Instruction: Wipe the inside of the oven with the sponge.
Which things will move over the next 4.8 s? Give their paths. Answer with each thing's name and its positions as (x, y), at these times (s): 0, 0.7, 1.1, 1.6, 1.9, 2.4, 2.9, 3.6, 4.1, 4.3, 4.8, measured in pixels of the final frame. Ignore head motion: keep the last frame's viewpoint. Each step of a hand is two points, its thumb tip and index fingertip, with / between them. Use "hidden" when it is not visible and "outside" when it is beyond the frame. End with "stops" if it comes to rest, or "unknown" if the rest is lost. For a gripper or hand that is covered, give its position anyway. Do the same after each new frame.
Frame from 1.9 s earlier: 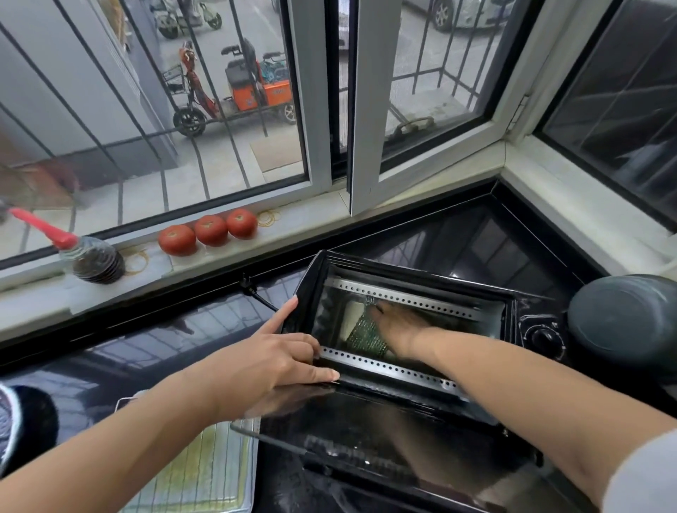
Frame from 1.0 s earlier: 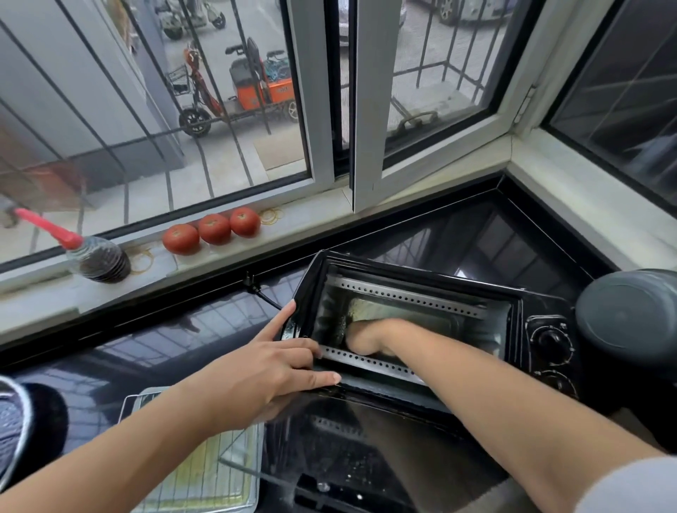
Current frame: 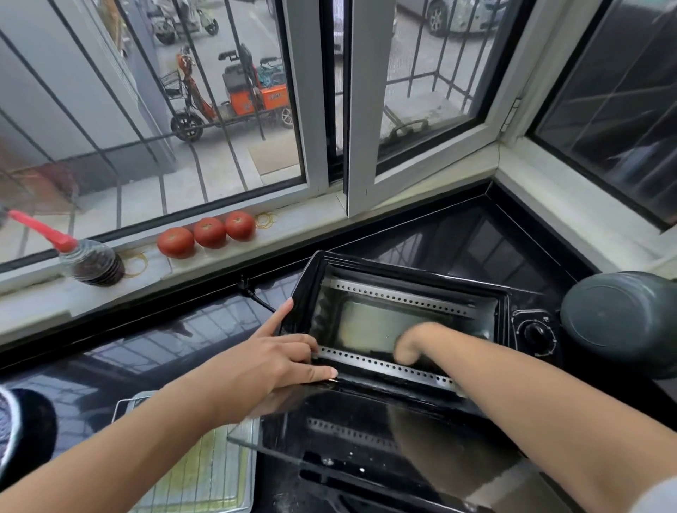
green scouring sponge: (358, 340) (369, 336) (381, 325) (403, 317) (403, 315) (407, 325) (409, 320) (401, 328) hidden hidden hidden
black toaster oven: (416, 341) (415, 342) (415, 341) (415, 341) (417, 340) (415, 339) (416, 339) (415, 340) (416, 340) (417, 346) (419, 362)
left hand: (308, 373)/(336, 368) (313, 379)/(337, 371) (314, 382)/(337, 372) (311, 382)/(338, 371) (315, 383)/(339, 371) (316, 382)/(338, 371) (317, 384)/(339, 371) (303, 383)/(339, 371) (303, 392)/(341, 379) (299, 395)/(333, 387) (294, 417)/(325, 407)
right hand: (402, 353)/(404, 348) (395, 345)/(393, 342) (401, 340)/(401, 334) (399, 336)/(403, 331) (401, 336)/(408, 330) (406, 341)/(406, 330) (408, 342)/(421, 311) (398, 341)/(407, 332) (418, 346)/(415, 343) (415, 354)/(414, 355) (334, 357)/(334, 356)

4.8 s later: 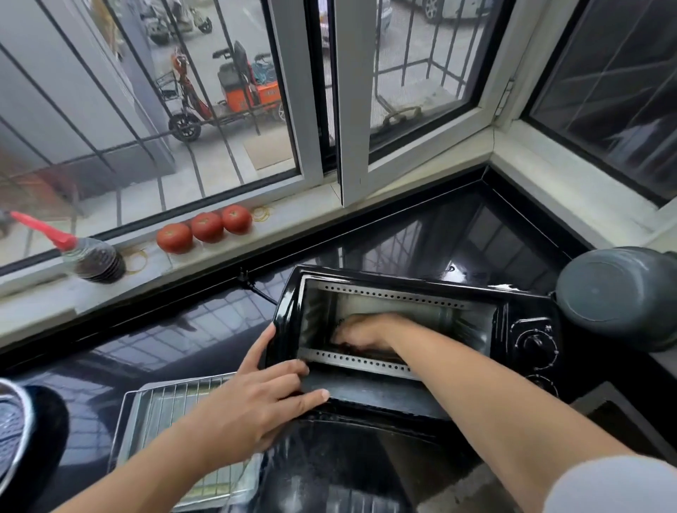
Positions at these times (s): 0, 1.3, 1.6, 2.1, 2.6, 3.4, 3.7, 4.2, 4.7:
green scouring sponge: hidden hidden hidden (443, 322) hidden hidden hidden hidden (336, 327)
left hand: (292, 399)/(322, 389) (295, 415)/(320, 398) (301, 414)/(321, 392) (290, 431)/(324, 404) (294, 408)/(326, 390) (309, 396)/(323, 397) (312, 454)/(284, 382) (315, 443)/(289, 386) (314, 441)/(281, 383)
right hand: (332, 344)/(333, 343) (317, 338)/(321, 341) (391, 340)/(398, 332) (380, 321)/(394, 316) (373, 361)/(384, 351) (325, 336)/(330, 335) (367, 345)/(378, 354) (405, 341)/(412, 340) (331, 311)/(329, 309)

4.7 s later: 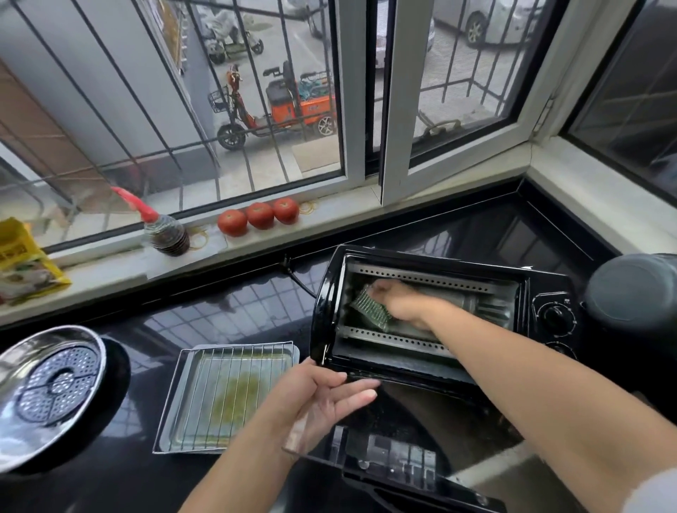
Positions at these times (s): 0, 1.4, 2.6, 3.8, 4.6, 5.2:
green scouring sponge: (370, 308) (385, 338) (398, 329) (346, 290) (355, 287) (366, 272)
black toaster oven: (441, 323) (438, 319) (441, 327) (425, 345) (442, 339) (434, 336)
left hand: (353, 383)/(322, 343) (349, 386)/(343, 363) (351, 385)/(357, 370) (315, 364)/(330, 351) (325, 304)/(339, 291) (308, 318)/(298, 291)
right hand: (367, 292)/(364, 291) (371, 338)/(381, 331) (394, 326)/(390, 309) (330, 302)/(331, 285) (355, 273)/(356, 287) (374, 261)/(377, 267)

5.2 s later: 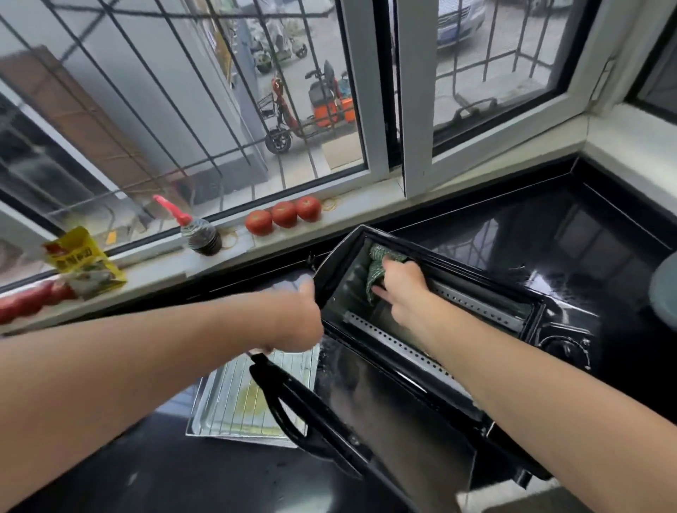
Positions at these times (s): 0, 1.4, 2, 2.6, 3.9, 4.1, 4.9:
green scouring sponge: (379, 268) (361, 255) (364, 257) (366, 261) (333, 311) (337, 311) (329, 307)
black toaster oven: (444, 336) (446, 334) (442, 332) (440, 334) (428, 334) (432, 334) (436, 337)
left hand: (308, 315)/(303, 288) (327, 307)/(304, 294) (324, 323)/(329, 309) (317, 291)/(332, 309) (312, 307)/(330, 307) stops
right hand: (385, 256)/(392, 263) (351, 294)/(354, 261) (361, 292)/(359, 257) (363, 291)/(359, 257) (368, 325)/(334, 316) (373, 322)/(339, 311) (364, 319)/(332, 313)

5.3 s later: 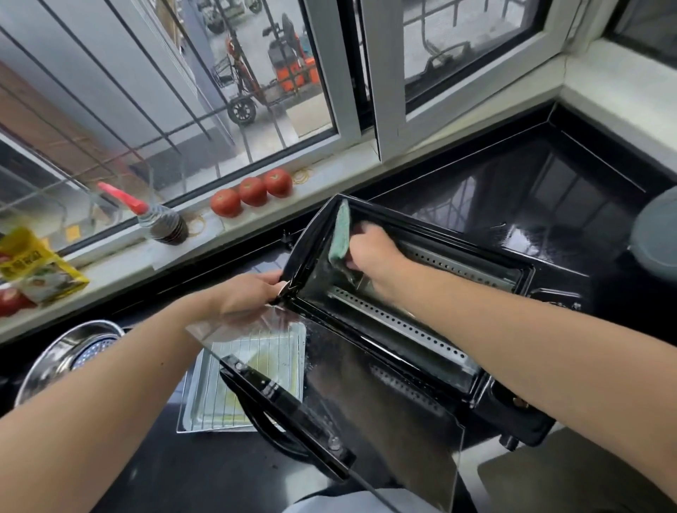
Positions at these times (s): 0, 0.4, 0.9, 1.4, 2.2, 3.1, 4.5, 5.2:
green scouring sponge: (341, 237) (314, 282) (342, 247) (342, 256) (346, 259) (336, 237) (349, 270) (357, 273)
left hand: (288, 297)/(309, 289) (288, 296)/(305, 296) (286, 296)/(304, 294) (306, 279)/(311, 271) (298, 301)/(313, 271) (297, 307)/(313, 273) (297, 306)/(313, 279) (296, 305)/(310, 285)
right hand: (345, 244)/(338, 235) (311, 285)/(322, 302) (340, 241)/(337, 253) (331, 268)/(338, 260) (346, 272)/(341, 257) (330, 268)/(336, 222) (350, 275)/(346, 272) (366, 270)/(351, 259)

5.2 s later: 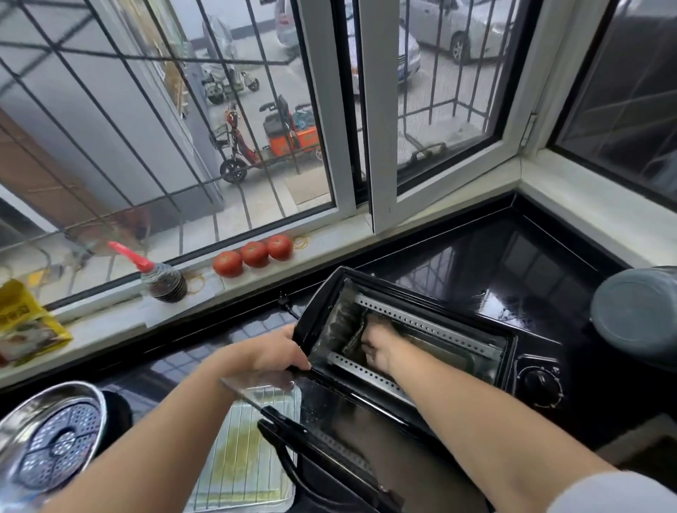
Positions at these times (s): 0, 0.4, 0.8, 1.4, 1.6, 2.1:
right hand: (364, 334)/(350, 323) (368, 331)/(359, 319) (363, 339)/(361, 315) (367, 336)/(364, 314) (368, 337)/(363, 315) (370, 336)/(362, 319)

